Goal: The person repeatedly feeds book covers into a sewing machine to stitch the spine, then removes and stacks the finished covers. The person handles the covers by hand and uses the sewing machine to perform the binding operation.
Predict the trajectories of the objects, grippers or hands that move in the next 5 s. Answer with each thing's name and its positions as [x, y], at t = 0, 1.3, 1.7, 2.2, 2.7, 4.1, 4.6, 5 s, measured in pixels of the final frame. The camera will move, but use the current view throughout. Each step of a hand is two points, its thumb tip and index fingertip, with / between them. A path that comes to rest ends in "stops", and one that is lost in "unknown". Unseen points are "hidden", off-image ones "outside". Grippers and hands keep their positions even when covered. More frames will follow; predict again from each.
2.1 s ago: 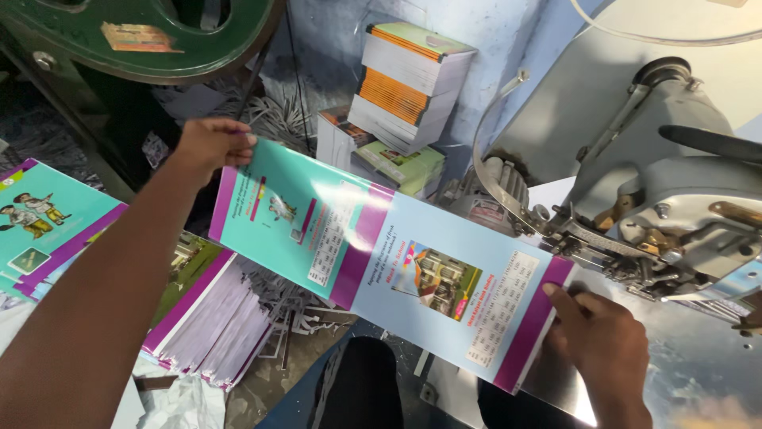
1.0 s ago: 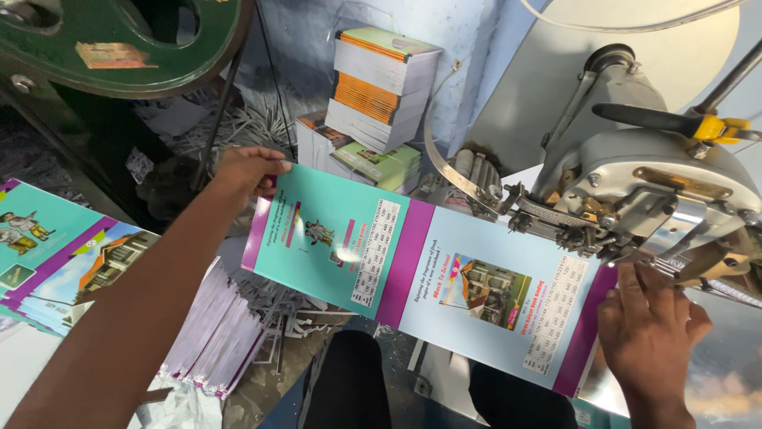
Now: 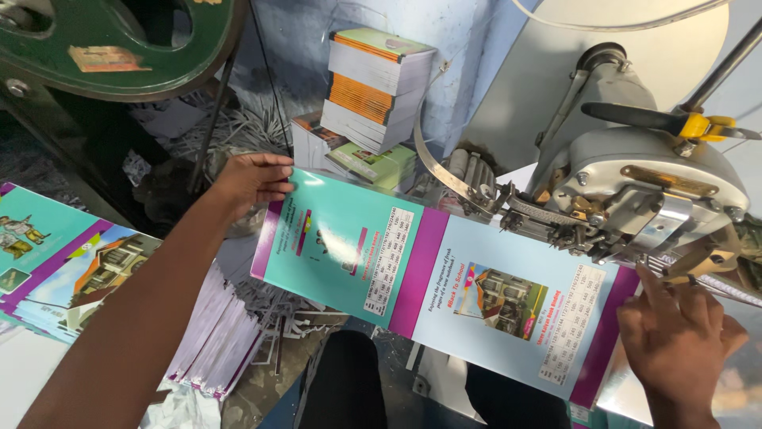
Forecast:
teal and blue booklet with purple bands: [420, 273] [441, 279] [458, 284] [476, 290] [480, 292] [527, 305] [554, 313] [587, 325]
left hand: [285, 169]/[289, 165] [312, 177]/[313, 165] [322, 182]/[322, 168] [336, 187]/[334, 173] [341, 188]/[338, 174] [381, 199]/[376, 185] [391, 225]/[393, 208] [416, 234]/[424, 218]
right hand: [628, 313]/[646, 281] [607, 290]/[618, 259] [625, 297]/[638, 269] [651, 305]/[668, 288] [639, 296]/[669, 293] [625, 298]/[646, 275] [615, 285]/[650, 259] [611, 298]/[626, 259]

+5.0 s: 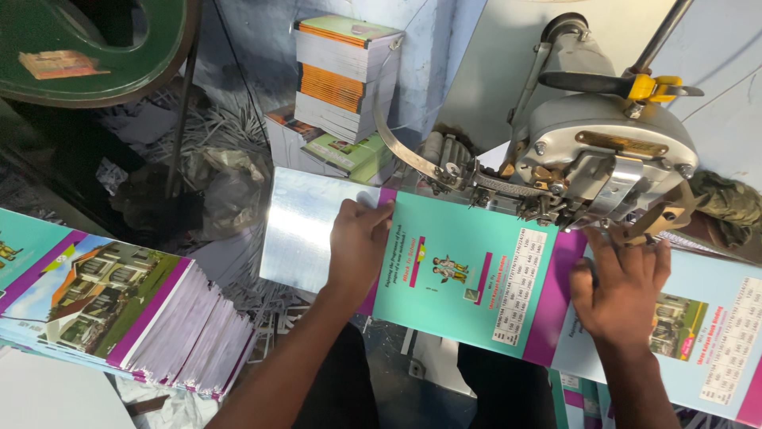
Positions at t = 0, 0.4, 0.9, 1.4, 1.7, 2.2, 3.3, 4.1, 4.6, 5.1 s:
teal and blue booklet with purple bands: [555, 297] [577, 299] [577, 299] [600, 306] [616, 311] [639, 313] [688, 315] [722, 323] [728, 326] [715, 336]
left hand: [385, 220]/[392, 203] [405, 223]/[412, 205] [403, 224]/[409, 207] [425, 230]/[432, 213] [440, 234]/[448, 219] [458, 238]/[467, 224] [482, 246]/[494, 231] [503, 274]/[514, 241] stops
right hand: [579, 269]/[590, 229] [599, 270]/[610, 234] [599, 270]/[609, 235] [585, 271]/[596, 232] [599, 277]/[600, 234] [623, 279]/[625, 251] [573, 272]/[585, 234] [599, 276]/[615, 238] [603, 277]/[621, 248] [636, 295]/[650, 241]

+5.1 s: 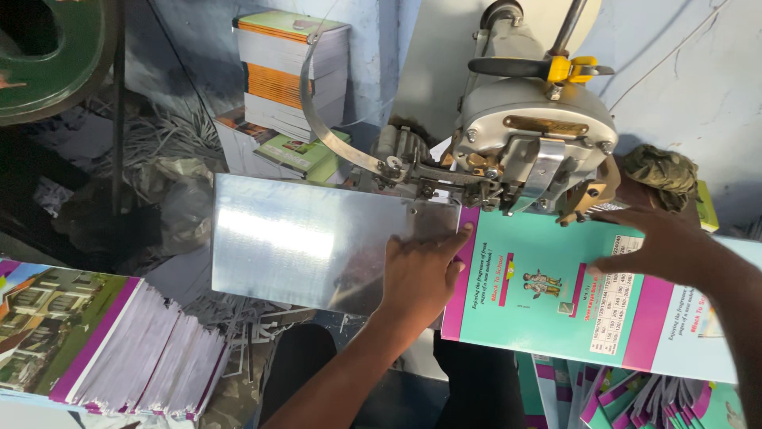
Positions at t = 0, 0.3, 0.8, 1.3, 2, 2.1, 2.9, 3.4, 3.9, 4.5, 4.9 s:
teal and blue booklet with purple bands: [652, 304] [681, 307] [716, 316] [746, 387] outside outside outside outside stops
left hand: [460, 266]/[470, 229] [473, 264]/[483, 225] [492, 255]/[506, 225] [522, 281]/[523, 237] [590, 356]/[599, 330] [588, 357]/[597, 330] [576, 355]/[590, 332] [581, 358]/[594, 334] [582, 354]/[594, 327] [541, 314]/[544, 290] [491, 295]/[491, 275]
right hand: [590, 271]/[600, 216] [639, 289]/[629, 226] [683, 282]/[673, 242] [743, 381]/[746, 358] outside outside outside outside outside [706, 324]/[727, 302] [600, 290]/[616, 258]

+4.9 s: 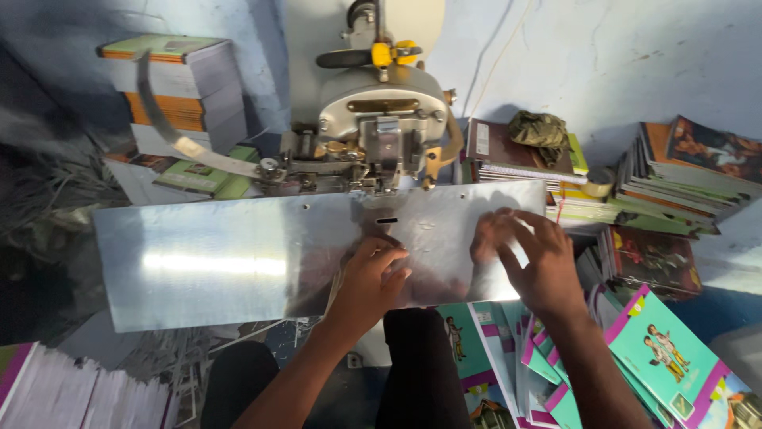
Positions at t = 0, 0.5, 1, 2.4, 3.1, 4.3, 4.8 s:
teal and blue booklet with purple bands: [10, 369] [10, 369] [10, 369] [10, 369] outside outside outside
left hand: [406, 275]/[403, 256] [327, 269]/[321, 247] [275, 278]/[242, 239] outside outside outside outside
right hand: [502, 250]/[507, 218] [411, 259]/[412, 227] [341, 260]/[336, 238] [189, 258]/[178, 230] [188, 258]/[180, 229] [94, 427]/[106, 428] [85, 408]/[90, 384]

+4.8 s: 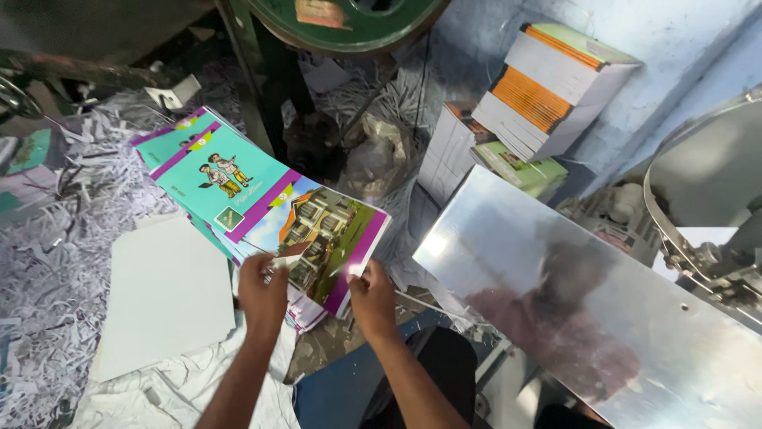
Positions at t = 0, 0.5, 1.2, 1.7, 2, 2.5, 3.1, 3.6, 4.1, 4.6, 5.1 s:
teal and blue booklet with purple bands: [262, 207] [290, 215] [304, 215] [308, 221] [313, 220] [329, 223] [361, 223] [398, 237] [421, 261] [417, 258] [410, 239]
left hand: [281, 269]/[270, 258] [370, 216]/[384, 191] [387, 213]/[388, 200] [400, 225]/[403, 216] [404, 225]/[400, 215] [426, 237]/[422, 223] [473, 232]/[470, 216] [454, 200]/[430, 198] [353, 137]/[333, 162] [309, 174]/[313, 187] [250, 197]/[252, 171]
right hand: [349, 277]/[357, 261] [387, 277]/[389, 256] [403, 281]/[421, 249] [411, 287]/[448, 241] [423, 278]/[446, 231] [436, 273]/[440, 257] [470, 299]/[462, 297] [546, 345]/[540, 341] [604, 378]/[596, 369] [608, 374]/[602, 355] [622, 364]/[612, 346]

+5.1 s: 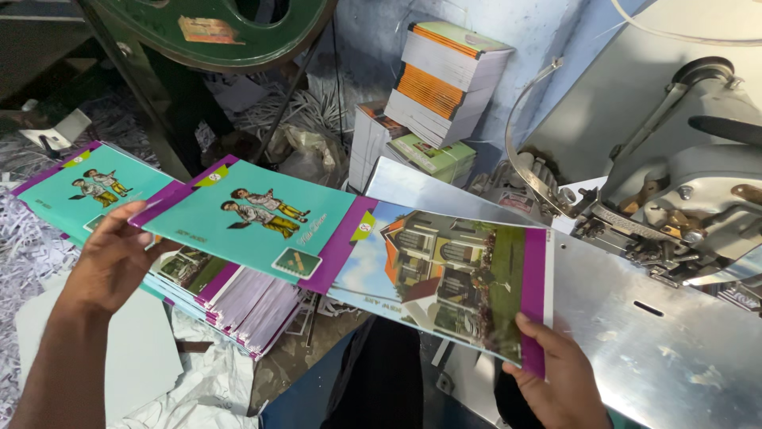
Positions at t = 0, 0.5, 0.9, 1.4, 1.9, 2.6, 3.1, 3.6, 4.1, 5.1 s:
teal and blue booklet with purple bands: [338, 245] [311, 225] [305, 237] [274, 232] [252, 195] [333, 188] [375, 216] [426, 246] [447, 253] [452, 254]
left hand: [148, 234]/[145, 206] [142, 158]/[132, 140] [140, 137]/[131, 118] [113, 131]/[103, 112] [70, 103]/[56, 86] [205, 79]/[198, 62] [277, 112]/[276, 96] [318, 144]/[319, 131] [335, 138]/[337, 129] [336, 146]/[335, 135]
right hand: [528, 318]/[520, 304] [594, 303]/[522, 295] [546, 316]/[535, 313] [520, 327]/[494, 303] [482, 270]/[465, 257] [527, 250]/[506, 234] [553, 265]/[557, 287] [619, 290]/[632, 326] [647, 304]/[681, 315] [659, 312]/[691, 292]

